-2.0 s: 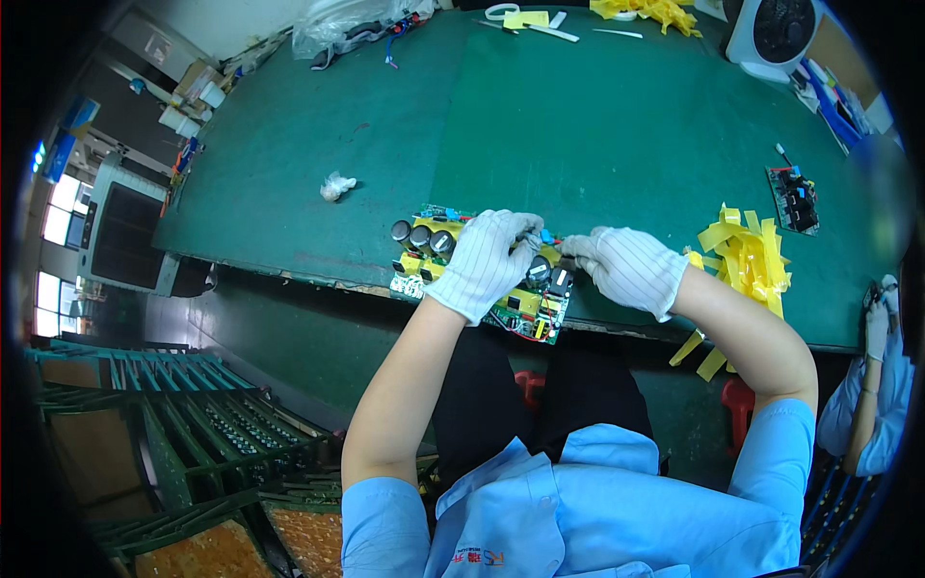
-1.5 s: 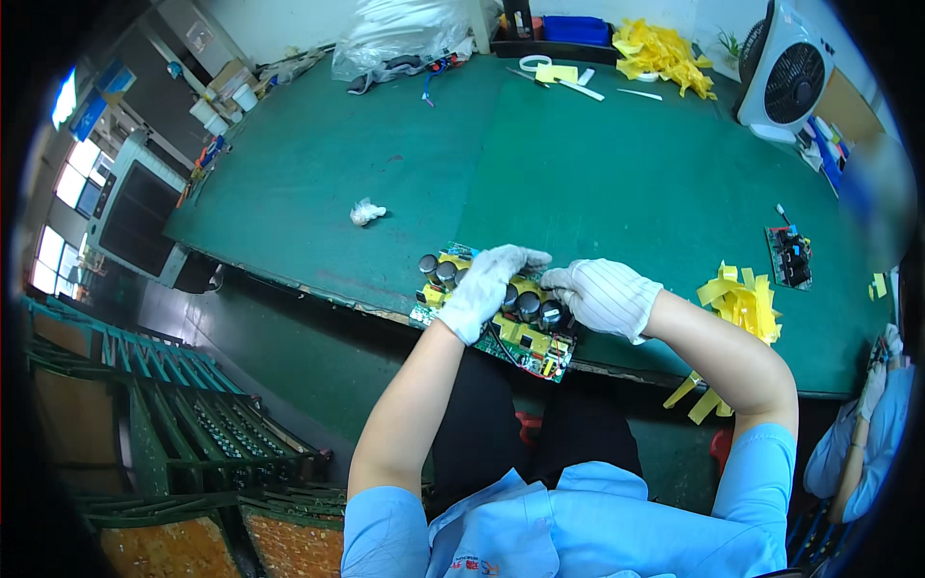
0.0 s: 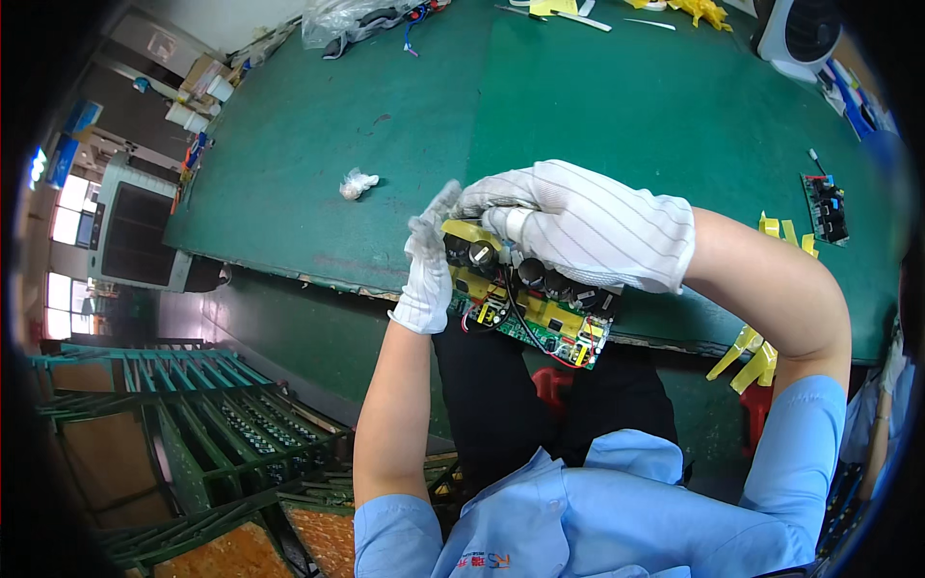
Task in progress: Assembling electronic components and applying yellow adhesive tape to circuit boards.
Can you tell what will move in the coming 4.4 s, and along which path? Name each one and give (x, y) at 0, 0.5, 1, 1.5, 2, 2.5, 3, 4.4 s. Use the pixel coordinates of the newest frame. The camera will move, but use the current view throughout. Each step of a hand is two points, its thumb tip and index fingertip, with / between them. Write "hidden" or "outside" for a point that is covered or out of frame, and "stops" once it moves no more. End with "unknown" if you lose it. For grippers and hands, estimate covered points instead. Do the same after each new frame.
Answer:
green circuit board with black cable: (480, 282) (490, 293) (497, 294) (497, 289) (493, 276) (493, 276) (493, 276) (461, 274)
green circuit board with round capacitors: (564, 318) (570, 326) (582, 321) (585, 319) (594, 302) (594, 302) (594, 302) (582, 311)
long yellow tape strip: (468, 233) (439, 224) (417, 218) (413, 215) (393, 188) (783, 219) (759, 287) hidden
left hand: (421, 217)/(451, 187) (442, 244)/(445, 223) (419, 240)/(410, 223) (413, 236)/(402, 222) (377, 201)/(362, 189) (722, 213)/(738, 196) (736, 287)/(733, 253) (597, 269)/(561, 260)
right hand: (500, 215)/(470, 210) (481, 219)/(455, 211) (481, 209)/(448, 191) (484, 187)/(449, 173) (503, 182)/(469, 166) (855, 272)/(847, 233) (802, 365)/(803, 334) (635, 228)/(644, 189)

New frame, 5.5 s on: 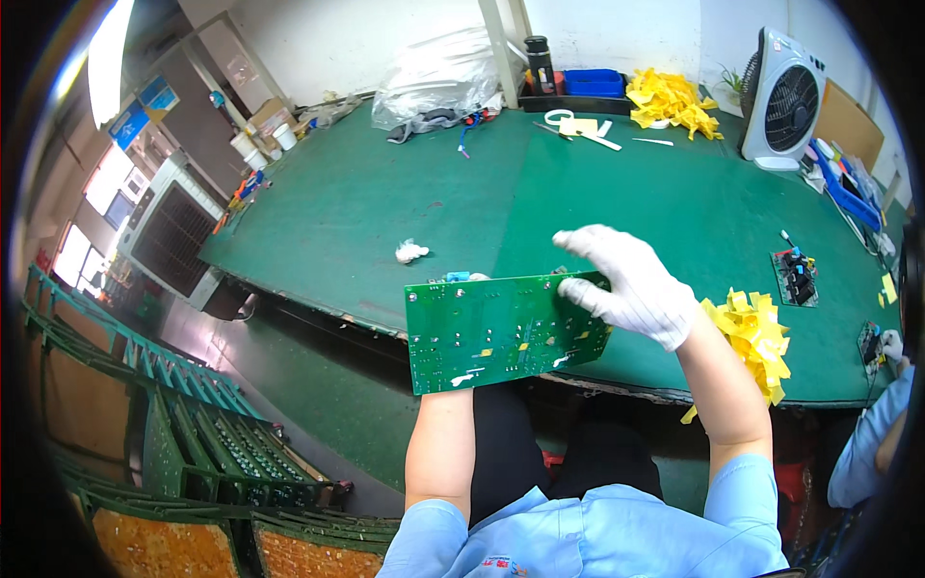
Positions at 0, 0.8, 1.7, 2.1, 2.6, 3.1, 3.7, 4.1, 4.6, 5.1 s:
green circuit board with black cable: (462, 337) (517, 298) (492, 345) (489, 307) hidden hidden hidden hidden (510, 316) (516, 288)
green circuit board with round capacitors: (561, 324) (591, 309) (539, 343) (540, 306) (550, 321) (549, 324) (550, 324) (553, 319) (564, 299) (599, 261)
left hand: (446, 289)/(468, 266) (498, 267)/(529, 257) (506, 337)/(491, 308) (516, 319)/(479, 293) (524, 308)/(523, 286) (528, 304)/(522, 289) (524, 293)/(511, 291) (522, 288)/(507, 292) (526, 254)/(503, 263) (506, 228)/(489, 248)
right hand: (564, 288)/(561, 241) (592, 260)/(589, 269) (554, 328)/(545, 301) (561, 304)/(555, 284) (550, 311)/(551, 290) (544, 304)/(560, 302) (541, 296)/(555, 295) (544, 291)/(551, 290) (541, 253)/(549, 255) (527, 226)/(541, 232)

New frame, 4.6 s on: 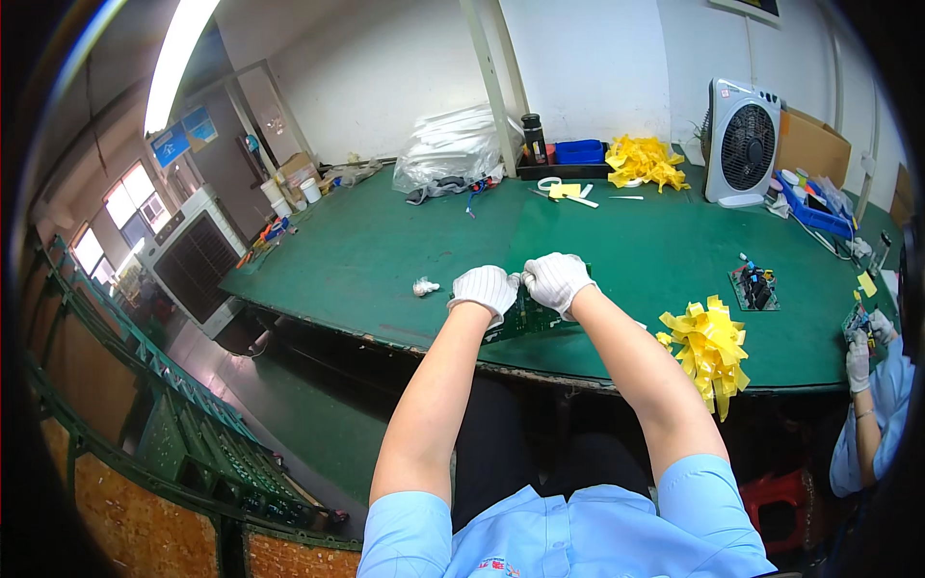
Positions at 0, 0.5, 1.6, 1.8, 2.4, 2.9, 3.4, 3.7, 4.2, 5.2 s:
green circuit board with black cable: (503, 327) (508, 307) (497, 234) (534, 246) (534, 268) stops
green circuit board with round capacitors: (546, 315) (573, 284) (549, 346) (549, 346) (554, 356) (553, 375) (552, 385) (553, 388) (556, 386) (557, 381)
flat metal blade tool: (622, 317) (621, 317) (600, 310) (593, 316) (603, 307) (597, 365) (586, 375) (587, 374) (587, 376) hidden
left hand: (515, 278)/(498, 288) (501, 259)/(488, 277) (504, 241)/(486, 232) (555, 261)/(548, 248) (573, 356)/(561, 346) (585, 331)/(578, 323) (592, 353)/(585, 331) (590, 347)/(585, 331) (591, 338)/(583, 327) (580, 324)/(580, 325)
right hand: (526, 275)/(533, 279) (516, 256)/(527, 263) (603, 328)/(606, 304) (606, 334)/(605, 316) (611, 329)/(610, 311) (608, 379)/(611, 371) (602, 394)/(598, 377) (598, 391)/(599, 379) (599, 391)/(599, 379) (591, 388)/(583, 366)

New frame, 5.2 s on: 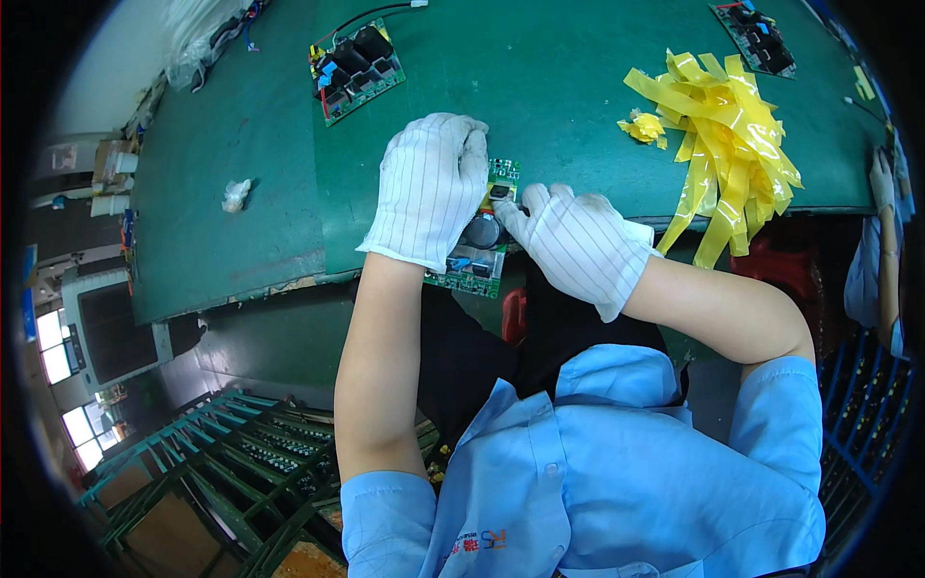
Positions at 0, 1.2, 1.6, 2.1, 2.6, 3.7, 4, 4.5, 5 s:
green circuit board with round capacitors: (478, 231) (470, 197) (479, 203) (479, 208) (474, 215) (479, 217) (458, 208) (460, 202) (459, 199)
flat metal blade tool: hidden hidden hidden hidden (592, 97) (575, 140) (779, 105) hidden hidden
yellow tape strip: (499, 192) (444, 188) (427, 186) (420, 185) (435, 176) (458, 83) (737, 73) (744, 142) (813, 104)
left hand: (477, 138)/(477, 134) (409, 164)/(391, 143) (423, 172)/(396, 138) (421, 175)/(391, 140) (413, 182)/(390, 147) (410, 187)/(383, 155) (401, 182)/(370, 150) (491, 221)/(472, 190) (488, 216)/(474, 192)
right hand: (540, 236)/(511, 201) (508, 173)/(488, 171) (503, 180)/(504, 169) (511, 170)/(504, 161) (505, 176)/(480, 155) (585, 126)/(542, 102) (775, 99)/(767, 75) (751, 204)/(756, 135) (834, 124)/(830, 102)

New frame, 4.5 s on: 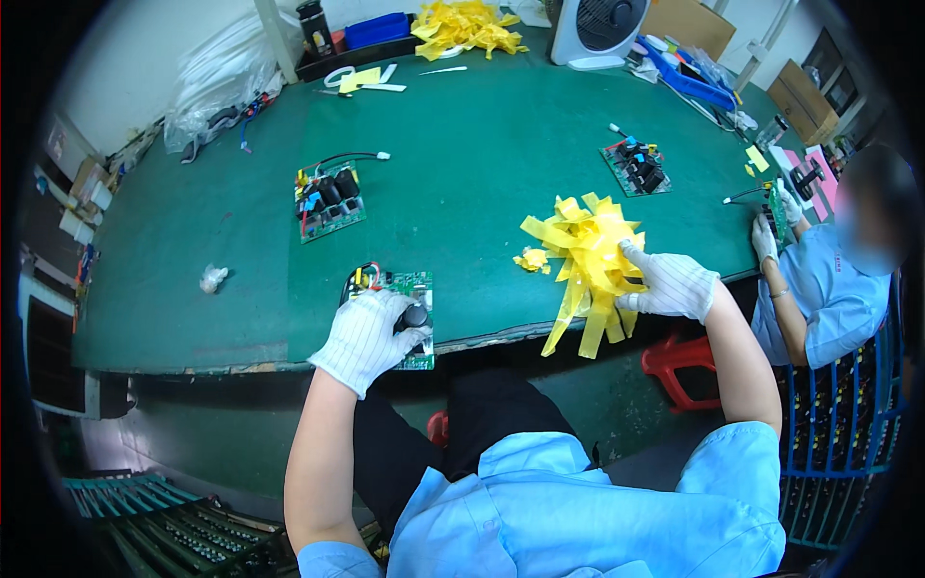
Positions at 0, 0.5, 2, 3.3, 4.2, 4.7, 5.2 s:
green circuit board with round capacitors: (397, 318) (398, 316) (372, 316) (372, 310) (373, 313) (372, 314) (380, 319)
flat metal blade tool: hidden hidden (411, 296) (417, 320) hidden hidden hidden
yellow tape strip: (607, 254) (641, 210) hidden hidden hidden hidden hidden
left hand: (421, 331)/(409, 307) (419, 327)/(410, 308) (319, 298)/(371, 271) (315, 297)/(363, 272) (319, 294)/(365, 269) (317, 295)/(362, 271) (326, 289)/(378, 269)
right hand: (623, 299)/(628, 247) (676, 217)/(671, 202) (423, 307)/(415, 288) (435, 331)/(412, 300) (570, 249)/(557, 225) (557, 286)/(554, 254) (428, 316)/(414, 269)

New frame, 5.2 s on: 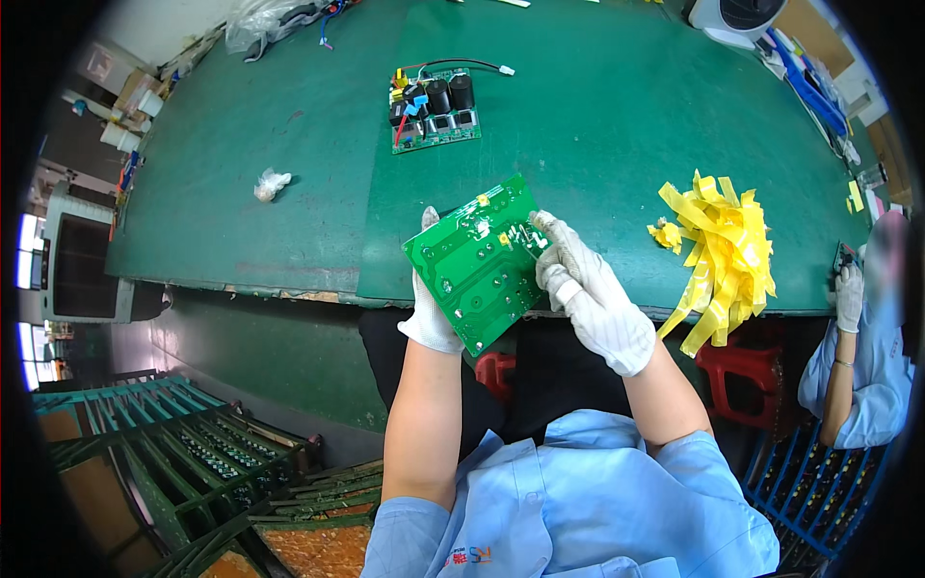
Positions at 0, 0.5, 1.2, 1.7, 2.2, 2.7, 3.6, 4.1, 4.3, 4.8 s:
flat metal blade tool: hidden hidden hidden (523, 260) (509, 258) (505, 244) (498, 218) hidden hidden hidden
small yellow tape piece: (483, 201) (483, 201) (483, 201) (483, 201) (483, 201) (483, 201) (483, 201) (493, 193) (500, 192) hidden
small yellow tape piece: (504, 240) (504, 240) (504, 240) (504, 240) (504, 240) (522, 224) hidden hidden hidden hidden
right hand: (549, 276)/(541, 214) (657, 241)/(658, 207) (762, 239)/(763, 254) (535, 278)/(531, 262) (522, 278)/(520, 259) (536, 261)/(522, 227) (513, 234)/(511, 213) (511, 231)/(490, 194) (517, 217)/(497, 182) (531, 264)/(511, 234)

